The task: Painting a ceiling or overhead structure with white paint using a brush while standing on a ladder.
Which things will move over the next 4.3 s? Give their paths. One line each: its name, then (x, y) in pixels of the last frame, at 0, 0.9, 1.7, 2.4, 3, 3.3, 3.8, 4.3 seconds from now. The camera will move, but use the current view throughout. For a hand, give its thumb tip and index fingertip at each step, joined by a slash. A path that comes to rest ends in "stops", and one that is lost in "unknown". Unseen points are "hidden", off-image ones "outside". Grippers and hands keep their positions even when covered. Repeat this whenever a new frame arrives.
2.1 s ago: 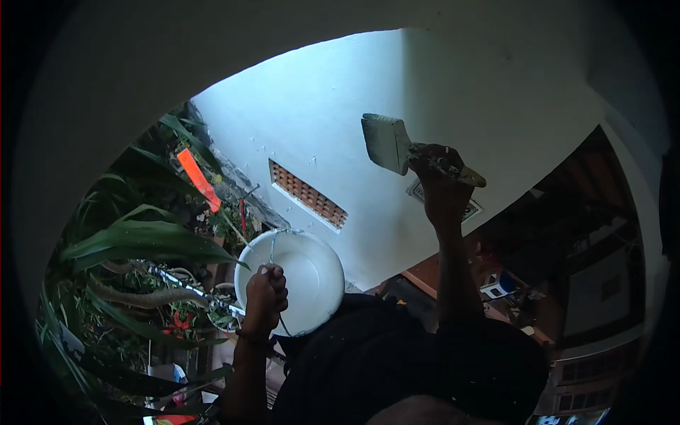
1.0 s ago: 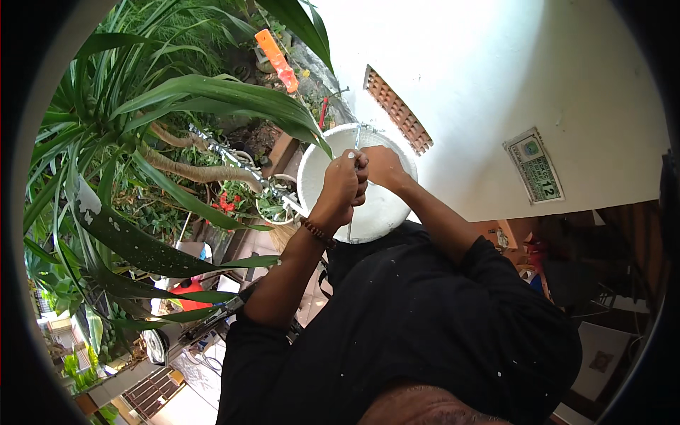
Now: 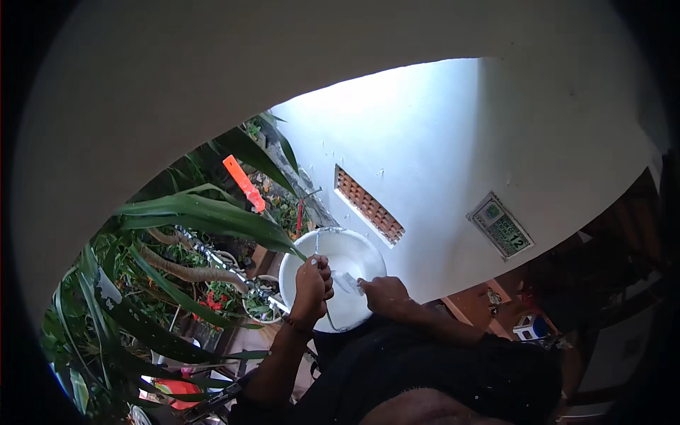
wide paint brush: (351, 283) (446, 210) hidden hidden hidden hidden hidden hidden
orange-handled paint roller: (256, 200) (247, 203) (253, 200) (255, 197) (277, 187) (254, 197) stops
left hand: (317, 256)/(324, 265) (309, 254)/(320, 258) (312, 253)/(325, 258) (316, 252)/(326, 257) (334, 249)/(337, 257) (317, 256)/(322, 263) stops
right hand: (371, 292)/(364, 285) (456, 235)/(449, 236) unknown

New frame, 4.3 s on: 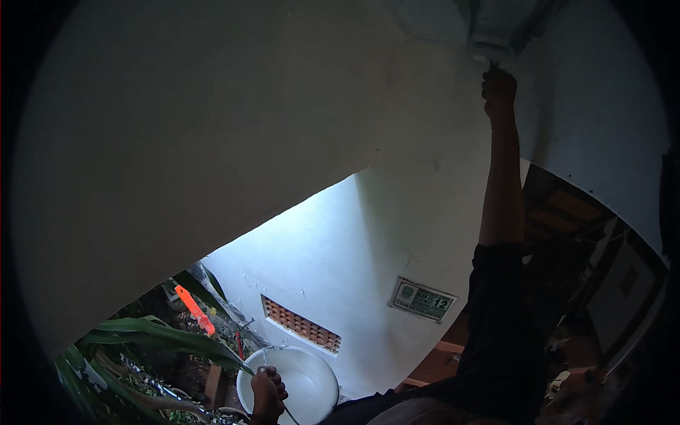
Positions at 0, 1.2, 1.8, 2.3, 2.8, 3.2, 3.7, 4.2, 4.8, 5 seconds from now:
wide paint brush: (493, 55) (488, 57) (513, 16) (485, 54) (491, 44) (479, 45) (516, 12) (499, 35) (473, 56) (479, 51)
right hand: (491, 67)/(485, 69) (472, 62)/(471, 65) (504, 26)/(494, 33) (474, 70)/(472, 75) (484, 70)/(483, 72) (469, 66)/(468, 68) (509, 40)/(503, 44) (501, 60)/(487, 62) (486, 71)/(484, 73) (489, 76)/(479, 79)

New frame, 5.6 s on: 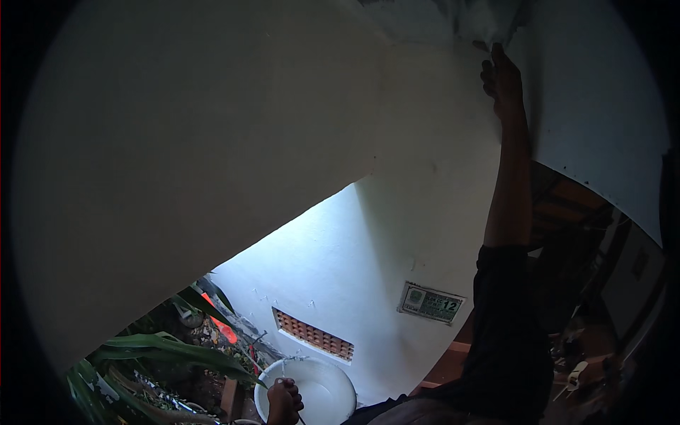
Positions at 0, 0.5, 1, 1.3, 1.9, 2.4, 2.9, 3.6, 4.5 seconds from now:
wide paint brush: (484, 29) (480, 62) (464, 17) (482, 21) (468, 44) (458, 12) (466, 38) (431, 29) outside
right hand: (496, 48)/(477, 47) (485, 79)/(489, 82) (490, 27)/(489, 23) (503, 48)/(502, 48) (472, 56)/(478, 58) (483, 21)/(489, 25) (479, 75)/(478, 72) (407, 51)/(409, 58) (403, 31)/(396, 30)

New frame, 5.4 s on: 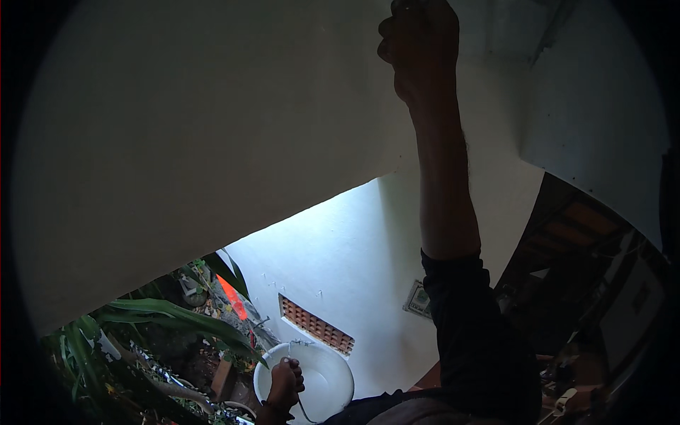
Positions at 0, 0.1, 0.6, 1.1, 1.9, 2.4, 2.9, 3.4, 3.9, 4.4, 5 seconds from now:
wide paint brush: (428, 119) (425, 134) (407, 208) (315, 372) (312, 381) (313, 380) (318, 385) (317, 384) (352, 339) (447, 35) outside
orange-handled paint roller: (240, 310) (240, 310) (235, 310) (230, 311) (232, 310) (229, 314) (230, 315) (227, 315) stops
right hand: (406, 1)/(410, 5) outside/(396, 3) (429, 248)/(415, 236) (338, 370)/(339, 371) (330, 388)/(333, 388) (332, 390)/(330, 384) (332, 394)/(333, 389) (329, 392)/(330, 388) (377, 349)/(373, 358) (451, 90)/(441, 86) (418, 24)/(417, 14)

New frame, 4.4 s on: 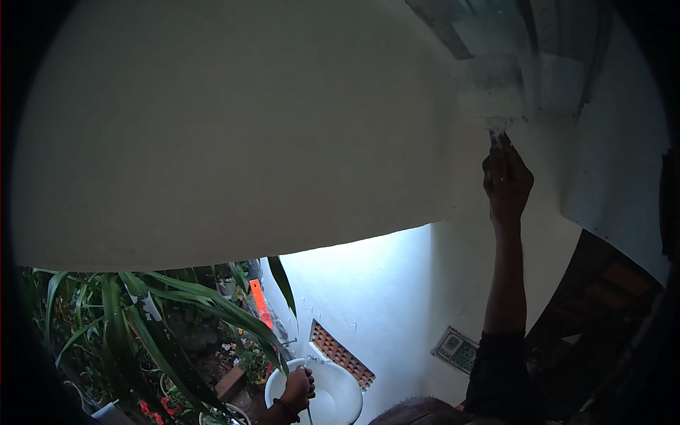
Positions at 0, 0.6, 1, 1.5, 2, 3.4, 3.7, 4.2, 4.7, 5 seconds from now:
wide paint brush: (493, 101) (465, 47) (432, 29) (476, 75) (456, 44) (495, 86) (488, 89) (503, 108) (481, 79) (494, 118)
right hand: (493, 150)/(486, 146) (472, 88)/(472, 78) (446, 74)/(447, 61) (482, 111)/(479, 102) (469, 82)/(467, 79) (502, 111)/(506, 104) (496, 120)/(499, 112) (511, 130)/(514, 125) (485, 109)/(486, 102) (495, 139)/(497, 137)

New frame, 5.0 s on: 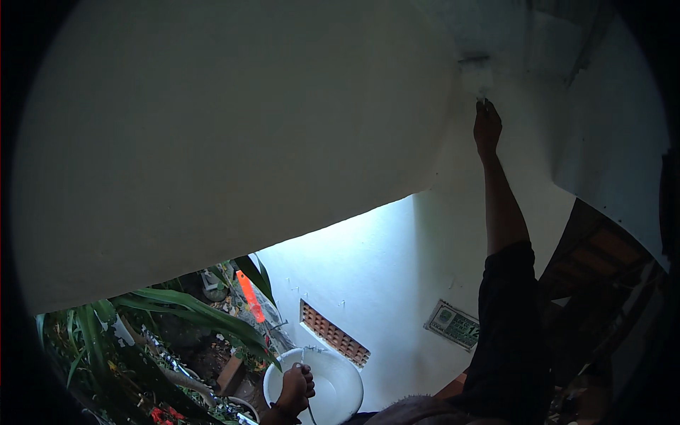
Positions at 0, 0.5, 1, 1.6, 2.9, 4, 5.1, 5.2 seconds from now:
wide paint brush: (478, 80) (455, 23) (486, 91) (488, 84) (494, 79) outside hidden hidden
right hand: (479, 102)/(481, 99) (460, 49)/(459, 48) (489, 110)/(489, 110) (468, 98)/(475, 100) (468, 92)/(476, 94) outside unknown

